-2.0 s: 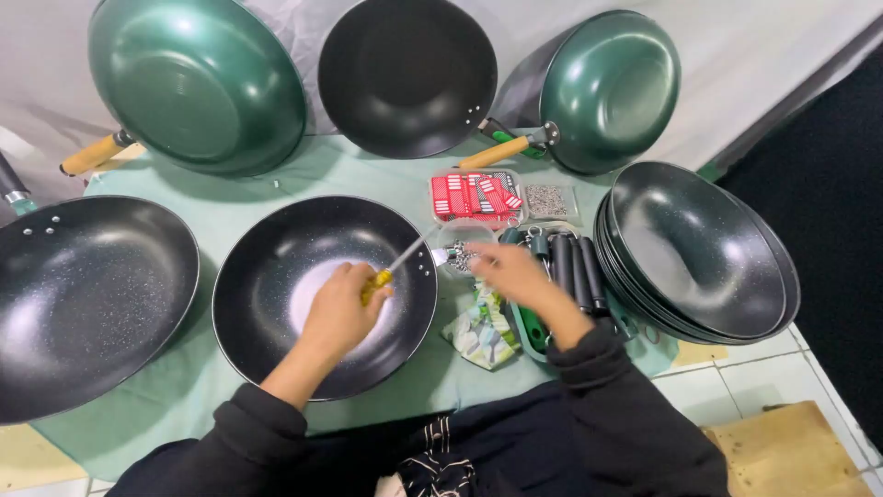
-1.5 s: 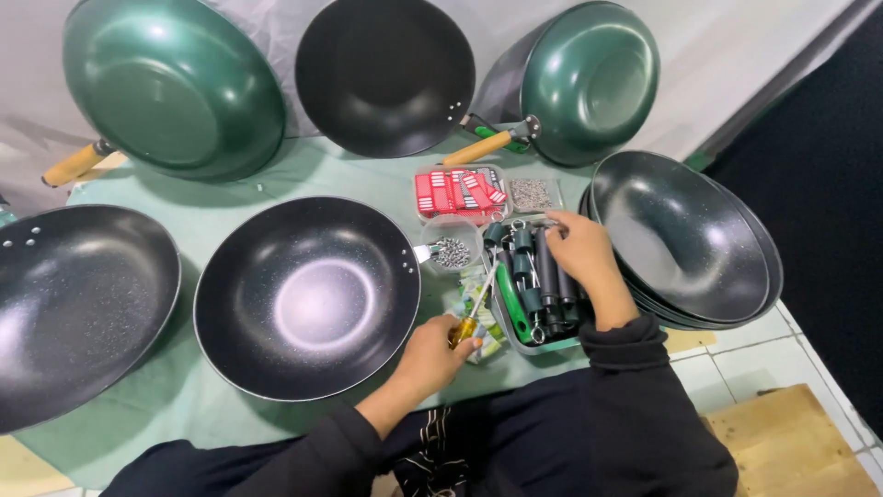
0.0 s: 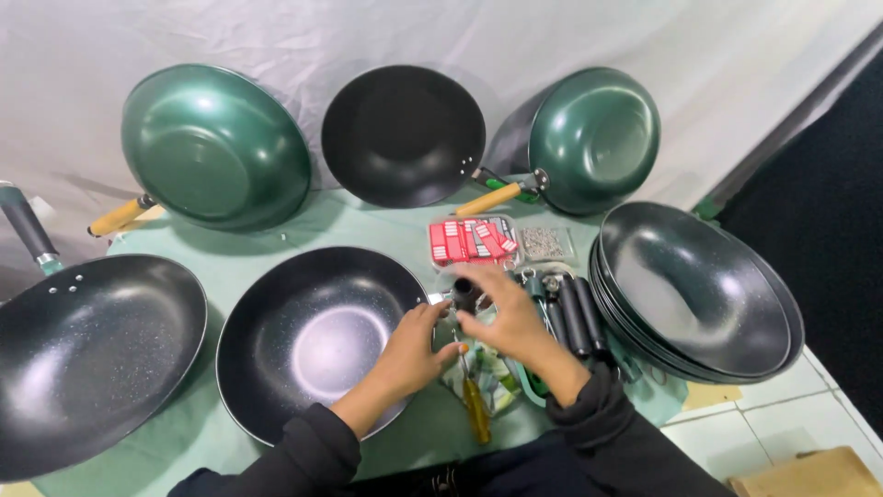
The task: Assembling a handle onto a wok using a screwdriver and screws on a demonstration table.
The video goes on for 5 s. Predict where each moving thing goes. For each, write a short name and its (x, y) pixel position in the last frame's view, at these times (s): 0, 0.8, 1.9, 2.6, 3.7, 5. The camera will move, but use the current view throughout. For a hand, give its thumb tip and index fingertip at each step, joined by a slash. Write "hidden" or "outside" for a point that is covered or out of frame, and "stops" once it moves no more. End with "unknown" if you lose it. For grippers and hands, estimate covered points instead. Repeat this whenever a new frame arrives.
black tubular handle grip: (466, 294) (390, 288) (390, 283) (401, 287) (486, 269) (476, 284)
left hand: (461, 345)/(447, 306) (385, 290)/(374, 268) (364, 303)/(365, 281) (385, 313)/(377, 291) (446, 314)/(439, 283) (447, 311)/(442, 290)
right hand: (455, 316)/(451, 267) (399, 321)/(403, 289) (407, 294)/(419, 264) (417, 294)/(423, 264) (510, 276)/(496, 259) (501, 287)/(485, 278)

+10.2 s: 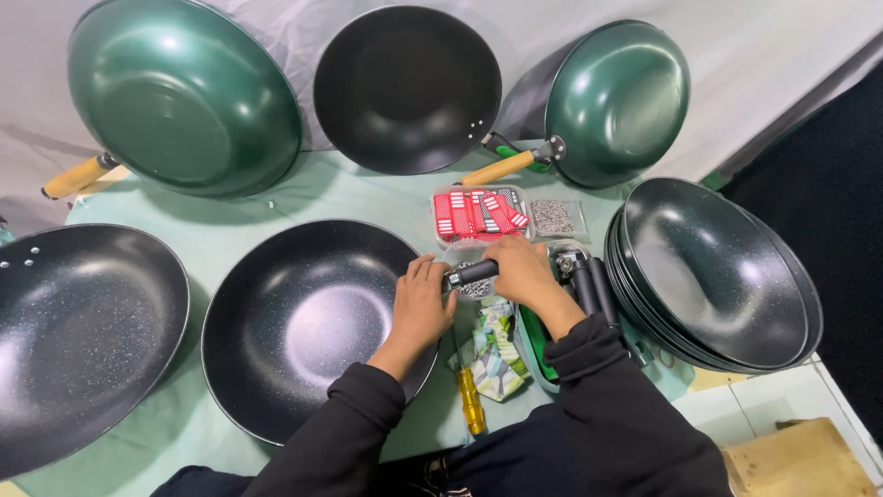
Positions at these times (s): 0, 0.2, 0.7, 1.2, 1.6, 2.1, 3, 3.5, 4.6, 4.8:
black tubular handle grip: (487, 269) (489, 269) (488, 269) (490, 267) (490, 269) (493, 267) (507, 277) (501, 288) stops
black speckled wok with metal handle bracket: (319, 331) (319, 331) (319, 331) (319, 331) (319, 331) (318, 331) (317, 328) (302, 318) (314, 324) (314, 324)
left hand: (454, 292)/(448, 272) (454, 293)/(449, 274) (456, 292)/(450, 274) (455, 292)/(450, 273) (456, 292)/(451, 273) (458, 292)/(451, 273) (450, 305)/(453, 273) (433, 297)/(439, 270) (513, 331)/(505, 328) (513, 333)/(509, 326)
right hand: (503, 277)/(484, 261) (504, 278)/(485, 263) (507, 276)/(486, 265) (518, 273)/(495, 261) (508, 276)/(488, 263) (518, 272)/(497, 260) (517, 240)/(514, 233) (530, 253)/(532, 237) (520, 250)/(514, 249) (542, 238)/(534, 244)

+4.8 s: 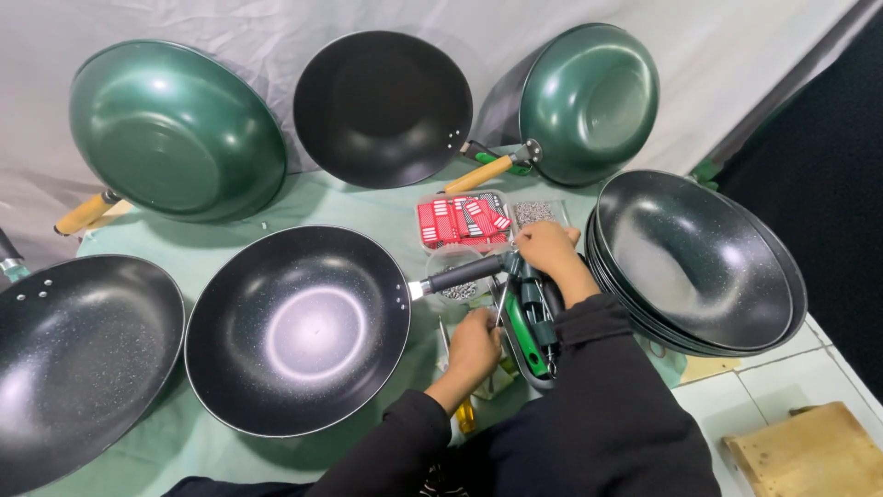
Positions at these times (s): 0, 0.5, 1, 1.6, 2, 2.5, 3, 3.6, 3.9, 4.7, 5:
dark green handle end cap: (516, 264) (483, 297) (383, 273) (429, 257) (409, 281) (324, 258) (356, 282) (374, 297) (383, 303) (352, 275) (352, 279)
long metal eye bolt: (502, 295) (492, 265) (424, 261) (390, 257) (368, 291) (400, 257) (421, 253) (427, 263) (429, 267) (418, 255) (414, 255)
left hand: (498, 331)/(494, 324) (480, 329)/(477, 321) (363, 281)/(363, 273) (358, 270)/(344, 254) (414, 297)/(397, 272) (318, 256)/(315, 245) (342, 278)/(358, 261) (365, 292)/(379, 284) (374, 299)/(389, 293) (342, 273)/(353, 250) (347, 278)/(353, 246)
right hand: (524, 237)/(517, 244) (500, 237)/(497, 225) (475, 245)/(467, 232) (447, 256)/(441, 249) (430, 278)/(423, 272) (470, 253)/(461, 247) (484, 245)/(476, 237) (484, 236)/(477, 224) (474, 236)/(466, 225) (466, 261)/(452, 257) (453, 261)/(443, 259)

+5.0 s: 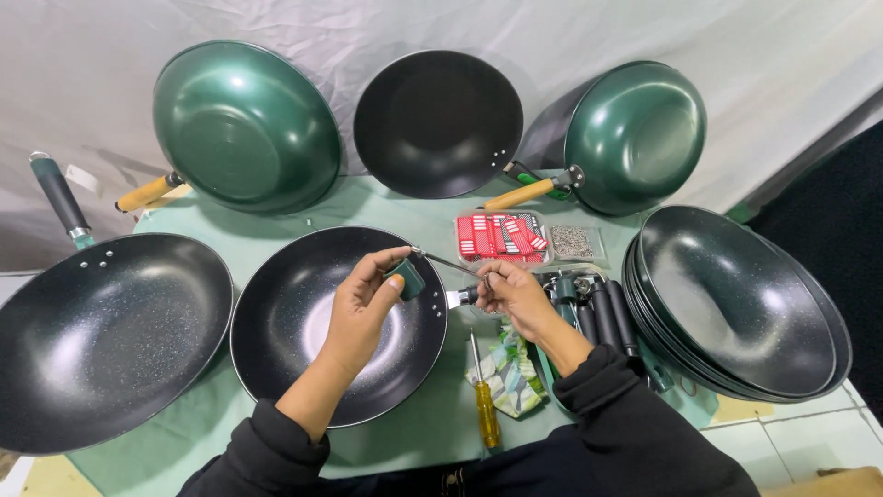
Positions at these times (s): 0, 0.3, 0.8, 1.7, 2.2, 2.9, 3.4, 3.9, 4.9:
dark green handle end cap: (404, 279) (392, 267) (362, 261) (388, 259) (388, 260) (445, 284) (482, 281) (507, 273) (621, 256)
long metal eye bolt: (453, 265) (461, 260) (469, 254) (464, 260) (453, 269) (427, 285) (453, 288) (480, 288) (584, 266)
left hand: (401, 277)/(407, 248) (379, 265)/(390, 242) (345, 249)/(372, 251) (394, 270)/(379, 241) (380, 259)/(384, 247) (406, 281)/(407, 267) (416, 290)/(425, 294) (444, 308)/(451, 308) (466, 318)/(458, 289)
right hand: (489, 275)/(480, 271) (494, 270)/(485, 268) (498, 267)/(489, 264) (504, 267)/(493, 266) (502, 271)/(490, 270) (489, 278)/(476, 276) (505, 269)/(494, 266) (519, 262)/(521, 253) (634, 248)/(649, 234)

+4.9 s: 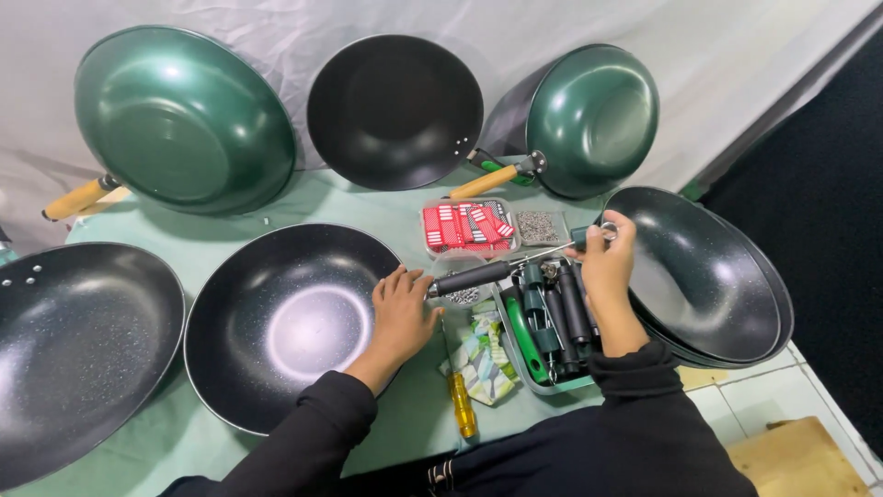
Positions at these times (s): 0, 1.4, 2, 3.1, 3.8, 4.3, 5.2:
dark green handle end cap: (586, 239) (516, 268) stops
long metal eye bolt: (552, 250) (536, 267) hidden hidden hidden hidden hidden
right hand: (598, 230)/(612, 216) (510, 278)/(517, 255) (509, 284)/(504, 260) (505, 290)/(498, 256) (509, 288)/(503, 253) (511, 282)/(506, 258) (507, 289)/(506, 256)

